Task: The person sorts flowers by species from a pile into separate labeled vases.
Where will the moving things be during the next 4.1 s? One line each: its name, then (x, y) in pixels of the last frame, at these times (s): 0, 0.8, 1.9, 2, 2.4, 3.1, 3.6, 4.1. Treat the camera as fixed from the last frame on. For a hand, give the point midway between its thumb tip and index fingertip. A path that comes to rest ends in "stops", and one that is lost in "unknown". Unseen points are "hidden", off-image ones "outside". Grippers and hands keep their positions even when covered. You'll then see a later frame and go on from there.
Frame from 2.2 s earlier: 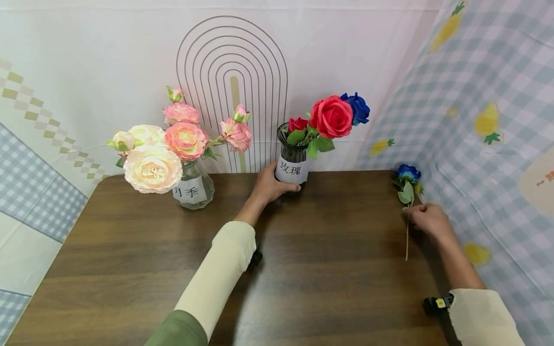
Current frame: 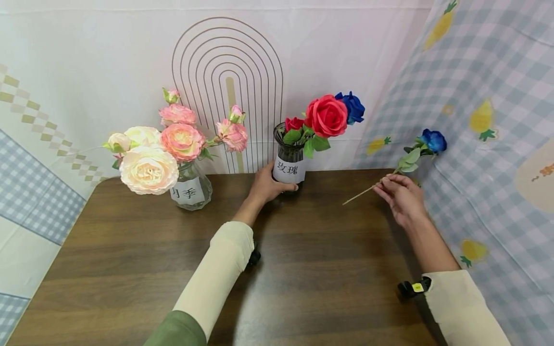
blue rose with stem: (432, 142) (443, 127) (423, 97) (423, 94) (415, 98) (390, 84) (358, 86) hidden
right hand: (386, 178) (377, 153) (351, 128) (349, 127) (338, 128) (325, 130) (319, 136) unknown

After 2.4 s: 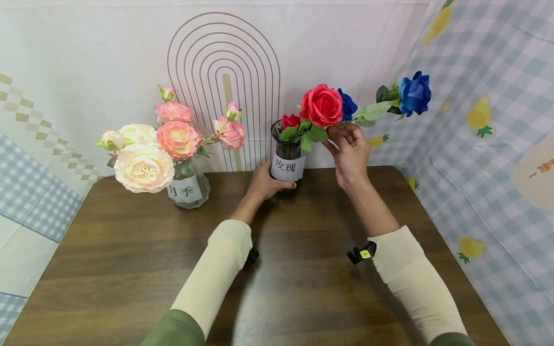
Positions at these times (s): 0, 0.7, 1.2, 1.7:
blue rose with stem: (413, 94) (388, 80) (355, 82) hidden
right hand: (336, 125) (323, 127) (316, 133) unknown

